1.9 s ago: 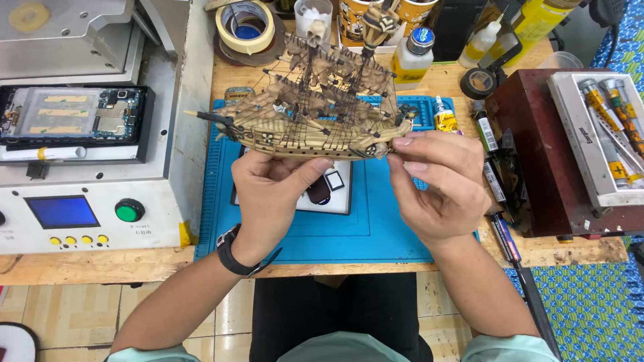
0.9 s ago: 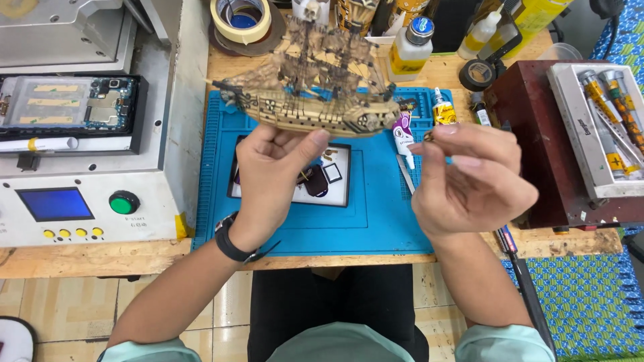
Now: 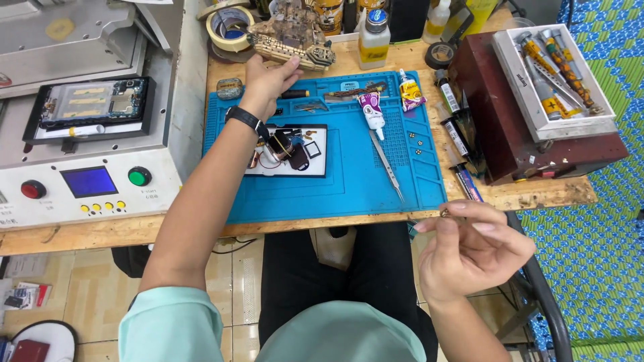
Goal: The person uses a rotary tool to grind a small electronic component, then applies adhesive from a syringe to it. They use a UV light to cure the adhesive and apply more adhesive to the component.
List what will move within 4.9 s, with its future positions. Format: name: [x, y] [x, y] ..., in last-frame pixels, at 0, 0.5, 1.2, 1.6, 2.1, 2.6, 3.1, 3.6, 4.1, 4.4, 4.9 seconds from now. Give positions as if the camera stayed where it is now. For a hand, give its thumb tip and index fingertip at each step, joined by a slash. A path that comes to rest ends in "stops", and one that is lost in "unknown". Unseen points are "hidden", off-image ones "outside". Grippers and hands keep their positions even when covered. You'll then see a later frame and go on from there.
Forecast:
wooden model pirate ship: [292, 42] [294, 45] [297, 58] [297, 58] [297, 58] hidden hidden hidden hidden hidden hidden
tiny brass-colored component: [445, 212] [422, 225] [397, 247] [318, 300] outside outside outside outside outside outside outside
green rotary tool: hidden hidden hidden hidden [196, 204] [196, 204] [196, 204] [196, 204] [231, 185] [195, 246] [72, 315]
left hand: [297, 58]/[260, 55] [299, 61]/[285, 58] [293, 60]/[285, 62] [281, 297]/[272, 297] outside outside outside outside outside outside outside
right hand: [446, 216]/[487, 229] [427, 224]/[460, 224] [402, 251]/[457, 282] [325, 295]/[370, 338] outside outside outside [202, 232]/[202, 224] [215, 182]/[226, 180] [186, 245]/[186, 249] [81, 336]/[40, 325]

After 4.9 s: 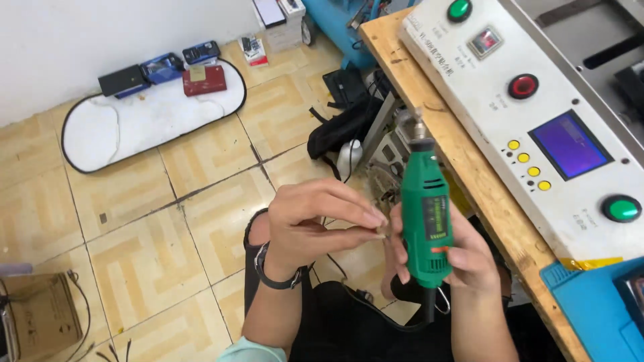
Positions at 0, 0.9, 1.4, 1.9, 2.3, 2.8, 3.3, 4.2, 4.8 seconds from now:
tiny brass-colored component: [384, 230] [371, 198] [367, 195] [359, 192] [377, 203] [396, 203] stops
green rotary tool: [426, 216] [424, 238] [424, 239] [413, 251] [417, 261] [413, 262] stops
left hand: [389, 235]/[377, 226] [372, 206]/[363, 186] [368, 200]/[359, 185] [362, 195]/[353, 181] [372, 208]/[368, 193] [386, 208]/[384, 197] [386, 209]/[388, 199] [382, 206]/[389, 199] [382, 204]/[386, 199]
right hand: [446, 266]/[405, 190] [431, 266]/[409, 192] [420, 267]/[399, 197] [419, 280]/[399, 205] [417, 268]/[415, 238] [418, 270]/[406, 201] [420, 265]/[404, 198] [416, 265]/[404, 196] [411, 255]/[398, 196]

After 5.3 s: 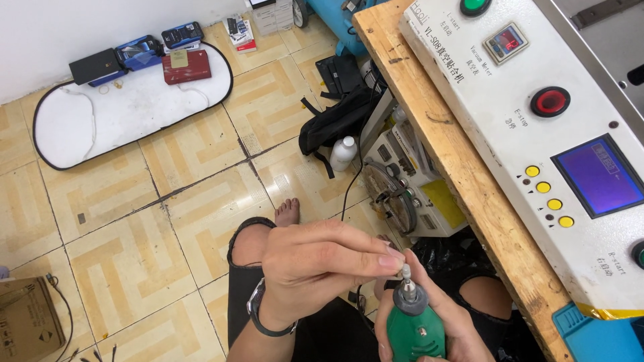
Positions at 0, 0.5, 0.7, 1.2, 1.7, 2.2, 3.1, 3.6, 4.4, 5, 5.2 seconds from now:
right hand: [427, 353]/[403, 244] [424, 354]/[402, 243] [428, 354]/[402, 244] [423, 354]/[399, 244] [426, 351]/[400, 241] [424, 334]/[397, 245] [425, 358]/[395, 242] [424, 352]/[396, 240] [423, 352]/[397, 240] stops

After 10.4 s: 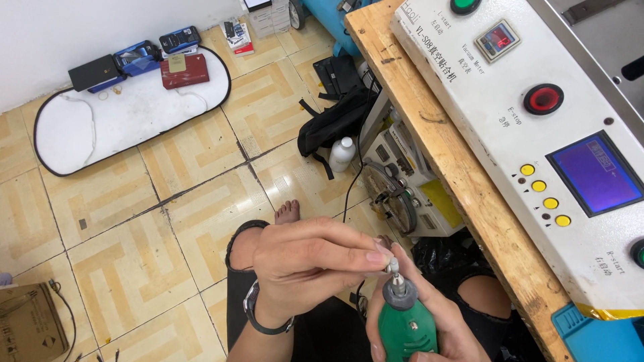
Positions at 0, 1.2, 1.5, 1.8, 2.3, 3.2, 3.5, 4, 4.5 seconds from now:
right hand: [418, 355]/[390, 241] [416, 353]/[390, 241] [420, 357]/[391, 238] [394, 334]/[388, 241] [401, 348]/[387, 235] [418, 348]/[390, 236] stops

